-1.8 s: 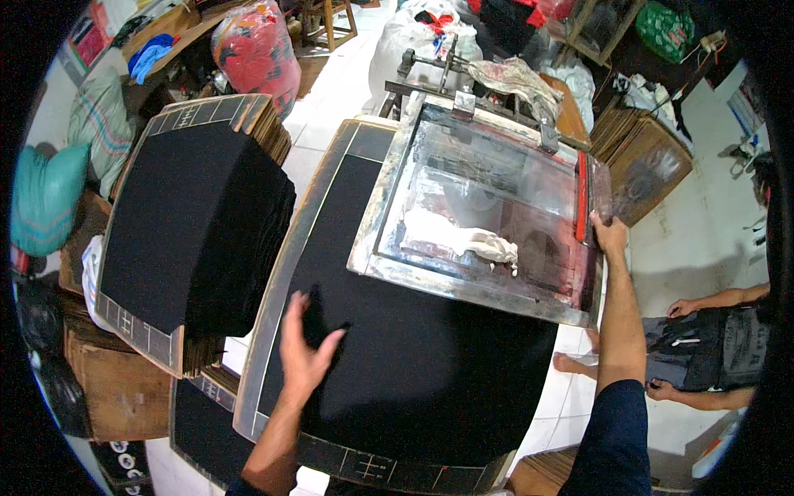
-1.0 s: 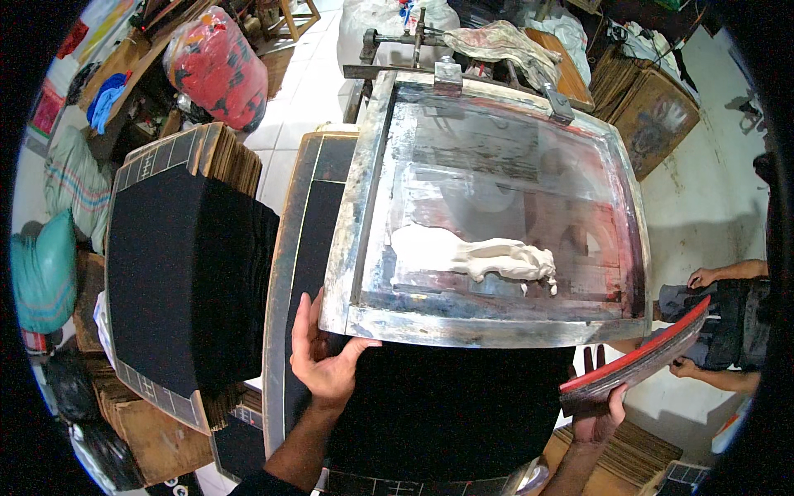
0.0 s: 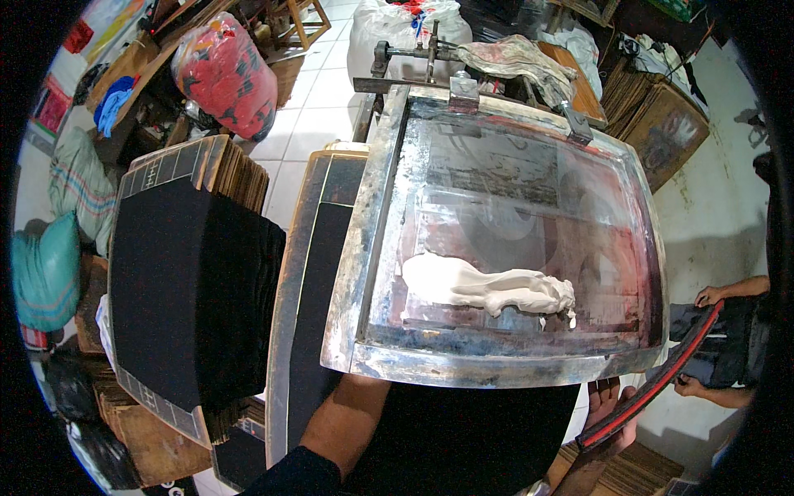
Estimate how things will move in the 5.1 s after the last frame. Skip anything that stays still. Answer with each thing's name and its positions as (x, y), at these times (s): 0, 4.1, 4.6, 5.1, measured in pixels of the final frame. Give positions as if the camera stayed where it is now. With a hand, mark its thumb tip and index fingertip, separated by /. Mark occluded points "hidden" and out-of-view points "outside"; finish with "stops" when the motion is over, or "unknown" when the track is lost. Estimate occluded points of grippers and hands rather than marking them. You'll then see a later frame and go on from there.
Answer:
metal screen printing frame: (511, 229) hidden outside (594, 46)
board with black fabric: (428, 397) (423, 301) (425, 307) (422, 341)
left hand: (341, 276)/(391, 258) (447, 181)/(428, 151) (405, 164)/(391, 137) (290, 430)/(267, 424)

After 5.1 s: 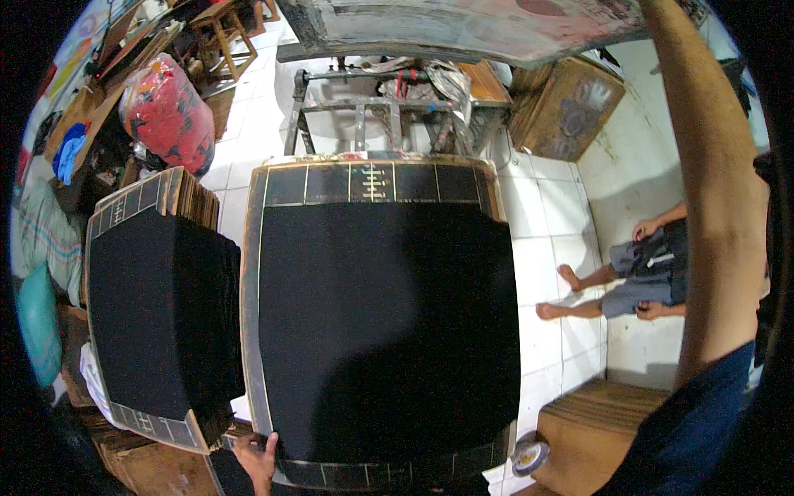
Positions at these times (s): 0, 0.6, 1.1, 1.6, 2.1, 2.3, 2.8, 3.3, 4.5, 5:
metal screen printing frame: (478, 25) (456, 29) (454, 35) (446, 48) (418, 206) stops
wooden squeegee with red blade: hidden hidden hidden outside (469, 209) (424, 228) (410, 254) (407, 250) (407, 183) (406, 269)
left hand: (276, 435)/(252, 435) (285, 448)/(254, 429) (283, 443)/(250, 433) (288, 377)/(244, 351) (308, 289)/(340, 295) (349, 318)/(336, 313) (365, 341)/(347, 312) (364, 345)/(347, 314) stops

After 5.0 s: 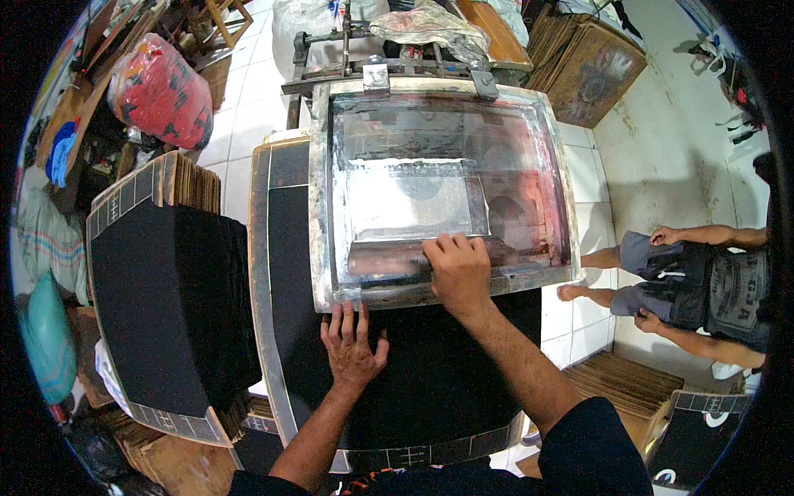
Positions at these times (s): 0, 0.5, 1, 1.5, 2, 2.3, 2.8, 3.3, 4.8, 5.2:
metal screen printing frame: (440, 188) (440, 188) (440, 188) (440, 188) (440, 188) (438, 187) (434, 188) (435, 188) (436, 192) (380, 97)
wooden squeegee with red blade: (428, 255) (424, 176) (427, 237) (429, 194) (433, 255) (436, 255) (436, 256) (440, 236) (441, 286) (452, 58)
left hand: (381, 335)/(363, 305) (382, 334)/(364, 307) (384, 334)/(366, 307) (382, 334)/(365, 307) (368, 316)/(307, 290) (368, 305)/(308, 270) (369, 308)/(320, 278) (369, 309)/(314, 283) (369, 314)/(299, 289) (262, 206)/(127, 186)
right hand: (437, 257)/(429, 244) (422, 181)/(420, 168) (438, 246)/(431, 225) (434, 201)/(427, 184) (444, 261)/(436, 249) (446, 263)/(436, 250) (446, 274)/(437, 251) (447, 249)/(442, 230) (442, 304)/(448, 279) (497, 58)/(549, 21)

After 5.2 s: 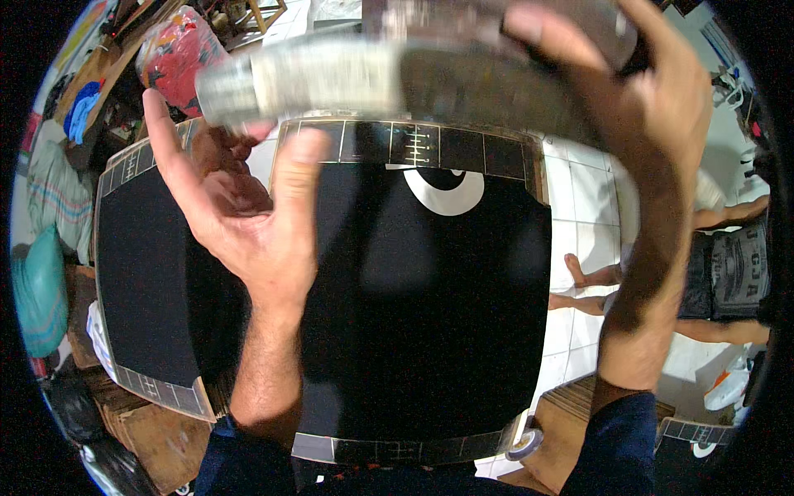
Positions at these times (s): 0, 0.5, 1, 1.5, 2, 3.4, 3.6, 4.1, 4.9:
metal screen printing frame: (416, 81) (480, 32) (527, 4) (527, 14) (521, 29) (522, 21) (524, 20) (539, 19) (568, 24)
wooden squeegee with red blade: (502, 25) outside outside outside outside outside outside outside outside
board with black fabric: (146, 273) (146, 273) (146, 273) (146, 273) (152, 283) (234, 302) (308, 298) (413, 316) (385, 307)
left hand: (306, 132)/(166, 99) (352, 283)/(326, 256) (357, 277)/(331, 251) (198, 372)/(185, 360) (233, 400)/(199, 381) (179, 436)/(198, 444) (200, 420)/(216, 432) (277, 398)/(286, 412) (258, 404)/(258, 405)

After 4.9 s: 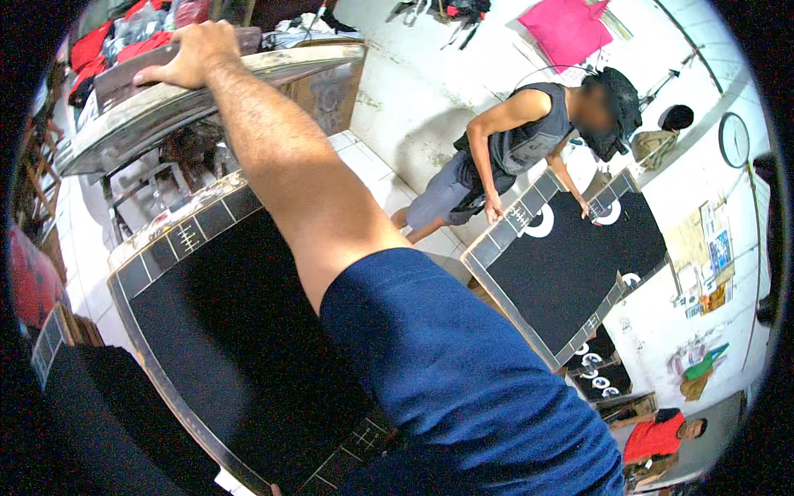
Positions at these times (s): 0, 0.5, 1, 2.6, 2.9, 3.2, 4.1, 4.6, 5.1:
metal screen printing frame: (198, 99) (196, 98) (181, 101) (218, 225) stops
wooden squeegee with red blade: (167, 64) (161, 61) (153, 58) (197, 210) (222, 240) (216, 232) (238, 265) stops
board with black fabric: (254, 353) (237, 333) (259, 333) (241, 334) stops
left hand: (252, 492)/outside (240, 482)/(251, 491) (267, 469)/(255, 479) (248, 347)/(215, 331) (248, 345)/(216, 331) (249, 345)/(217, 331) (226, 334)/(173, 335) stops
right hand: (138, 95)/(176, 44) (128, 93)/(169, 50) (129, 87)/(171, 37) (194, 222)/(193, 207) (223, 248)/(216, 240) (216, 239)/(211, 227) (242, 266)/(236, 263) (245, 269)/(232, 261) (244, 271)/(230, 256)

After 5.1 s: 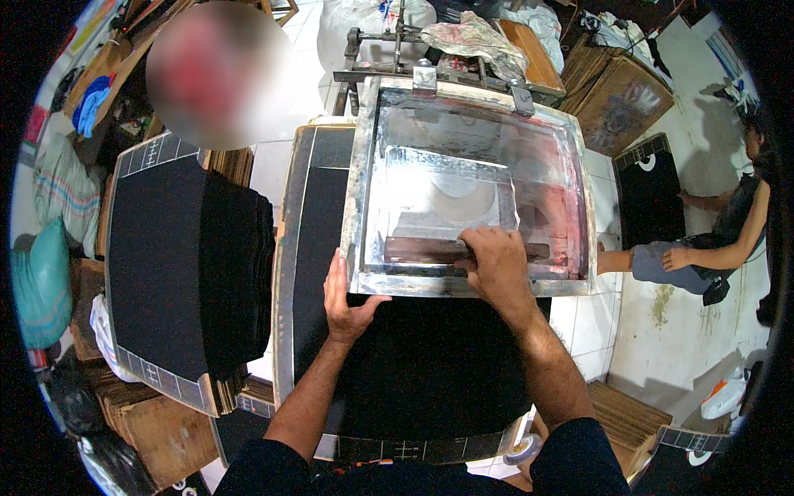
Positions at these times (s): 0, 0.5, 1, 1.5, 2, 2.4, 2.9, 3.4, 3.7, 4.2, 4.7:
metal screen printing frame: (471, 184) (469, 184) (469, 184) (512, 137) (543, 71) (543, 66) (532, 75) (548, 83) (539, 66) (531, 48) (542, 49)
wooden squeegee with red blade: (462, 253) (460, 149) (460, 277) (531, 127) outside (551, 0) (509, 14) (555, 9) outside outside outside
board with black fabric: (159, 270) (159, 270) (159, 270) (159, 270) (159, 270) (159, 270) (159, 270) (159, 270) (147, 276) (212, 304) (242, 306)
left hand: (389, 295)/(340, 257) (389, 296)/(341, 258) (389, 291)/(343, 253) (385, 181)/(236, 113) (201, 330)/(193, 318) (216, 387)/(202, 371) (210, 376)/(194, 359) (212, 383)/(200, 359) (211, 392)/(211, 365) (190, 378)/(173, 375) (182, 415)/(196, 417)
right hand: (466, 263)/(465, 238) (455, 163)/(462, 139) (462, 297)/(459, 271) (490, 149)/(557, 110) outside outside (467, 10)/outside (501, 15)/outside (525, 4)/outside outside outside

